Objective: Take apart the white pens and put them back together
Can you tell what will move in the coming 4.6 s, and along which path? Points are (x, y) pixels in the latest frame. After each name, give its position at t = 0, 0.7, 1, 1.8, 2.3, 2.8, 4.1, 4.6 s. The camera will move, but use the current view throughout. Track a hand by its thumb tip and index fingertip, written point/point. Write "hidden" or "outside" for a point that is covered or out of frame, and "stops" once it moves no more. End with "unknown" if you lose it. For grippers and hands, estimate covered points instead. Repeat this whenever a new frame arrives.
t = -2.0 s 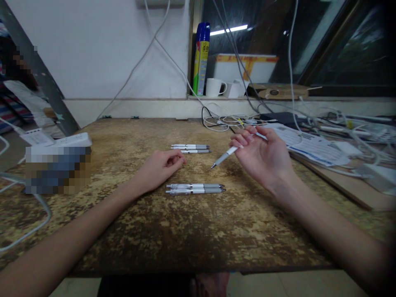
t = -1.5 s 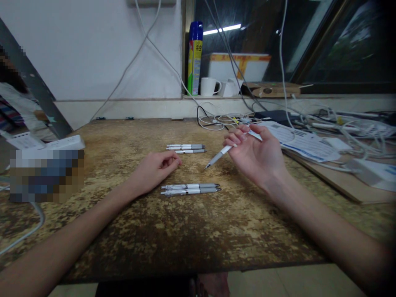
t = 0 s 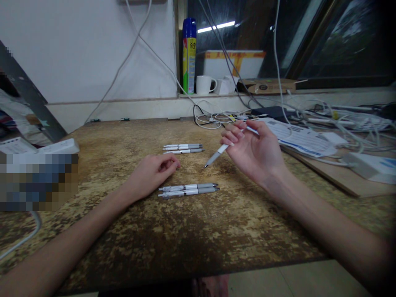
white pen with grey grip: (223, 148) (224, 147) (221, 142) (188, 164) (188, 178) (188, 182) stops
left hand: (179, 165)/(179, 170) (180, 165)/(179, 171) (179, 158)/(183, 159) (173, 164)/(170, 165) (173, 182)/(170, 181) (175, 181)/(174, 184) (183, 153)/(180, 152) (190, 157)/(188, 153)
right hand: (244, 117)/(252, 129) (247, 113)/(251, 125) (218, 128)/(219, 127) (198, 166)/(201, 170) (202, 180)/(201, 180) (202, 179)/(202, 182) (201, 164)/(201, 169) (202, 153)/(203, 160)

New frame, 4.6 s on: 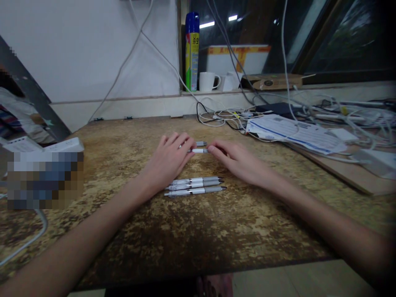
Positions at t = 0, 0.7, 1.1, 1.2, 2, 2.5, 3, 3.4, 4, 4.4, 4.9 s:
white pen with grey grip: (196, 151) (198, 157) (196, 159) (196, 159) (193, 157) (191, 152) (189, 153) stops
left hand: (195, 154)/(193, 151) (194, 159)/(196, 160) (192, 159)/(192, 168) (192, 159)/(191, 170) (189, 155)/(187, 169) (187, 150)/(188, 160) (186, 151)/(186, 161) (186, 152)/(186, 162) (184, 154)/(184, 163) stops
right hand: (208, 150)/(208, 157) (209, 155)/(217, 167) (208, 157)/(214, 169) (208, 157)/(213, 169) (205, 157)/(208, 164) (210, 148)/(212, 157) (209, 151)/(208, 154) (208, 153)/(206, 152) (207, 156)/(206, 154) (206, 155)/(208, 163) (206, 156)/(207, 160)

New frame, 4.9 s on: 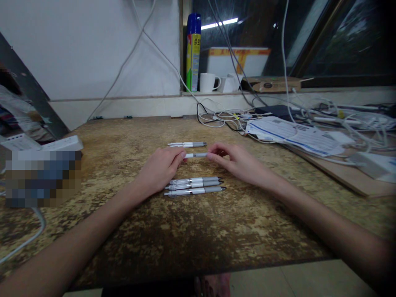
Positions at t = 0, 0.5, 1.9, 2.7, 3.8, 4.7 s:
white pen with grey grip: (189, 155) (189, 154) (185, 153) (181, 147) (185, 149) (176, 150)
left hand: (186, 154)/(185, 165) (186, 153)/(186, 164) (187, 156)/(201, 151) (181, 149)/(191, 146) (185, 152)/(198, 146) (177, 152)/(183, 147)
right hand: (206, 156)/(207, 161) (206, 155)/(205, 154) (209, 152)/(206, 148) (216, 140)/(212, 146) (210, 144)/(212, 156) (208, 148)/(211, 148)

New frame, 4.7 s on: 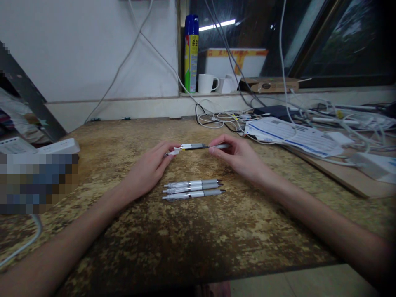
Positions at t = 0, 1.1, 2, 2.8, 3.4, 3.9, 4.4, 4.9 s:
white pen with grey grip: (174, 153) (174, 153) (177, 157) (175, 152) (179, 159) stops
grey pen grip section: (218, 147) (220, 157) (227, 153) (222, 155) (220, 158) (218, 162) (216, 167) (216, 153)
thin black pen refill: (198, 148) (201, 154) (208, 143) (203, 145) (195, 154) stops
left hand: (175, 155)/(182, 149) (177, 156)/(182, 150) (181, 159)/(185, 155) (175, 154)/(183, 149) (185, 161)/(189, 157) (187, 164)/(192, 160) (187, 162)/(190, 160) (186, 161)/(189, 160)
right hand: (207, 150)/(210, 150) (209, 143)/(214, 158) (219, 134)/(225, 152) (214, 140)/(217, 150) (206, 153)/(206, 153) (202, 157)/(204, 161) (205, 151)/(203, 160) (214, 147)/(211, 146)

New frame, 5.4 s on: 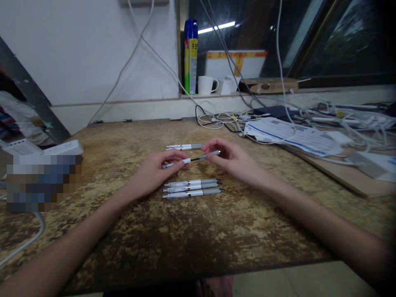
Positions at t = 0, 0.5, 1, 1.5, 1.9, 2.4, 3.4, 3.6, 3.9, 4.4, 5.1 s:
white pen with grey grip: (183, 162) (189, 164) (190, 166) stops
left hand: (188, 162)/(191, 162) (191, 167)/(195, 165) (192, 169)/(197, 167) (192, 171)/(197, 167) (193, 172)/(198, 168) (195, 172)/(200, 169) (194, 171)/(199, 167) stops
right hand: (205, 156)/(203, 153) (200, 165)/(198, 161) (198, 164)/(198, 162) (198, 164)/(195, 161) (197, 167)/(194, 164) (196, 170)/(193, 163) (197, 166)/(193, 164) (196, 168)/(193, 163) (198, 168)/(194, 164) (199, 169)/(194, 163) (199, 163)/(195, 161)

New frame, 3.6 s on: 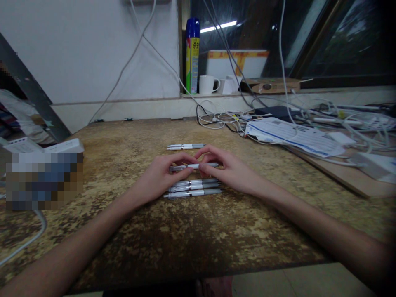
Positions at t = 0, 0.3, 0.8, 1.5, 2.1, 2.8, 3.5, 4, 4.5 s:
white pen with grey grip: (192, 167) (193, 166) (193, 166) (194, 165) (188, 157) (178, 148) (214, 141) stops
left hand: (195, 171)/(200, 167) (196, 170)/(201, 167) (196, 170)/(200, 166) (193, 169)/(199, 167) (183, 157)/(182, 155) (190, 133)/(189, 146) (175, 156)/(175, 160) stops
right hand: (198, 167)/(194, 162) (199, 167)/(196, 164) (201, 168)/(195, 163) (201, 163)/(196, 160) (198, 162)/(194, 162) (185, 123)/(182, 131) (231, 115)/(236, 120) (235, 108)/(232, 118) (232, 112)/(230, 117)

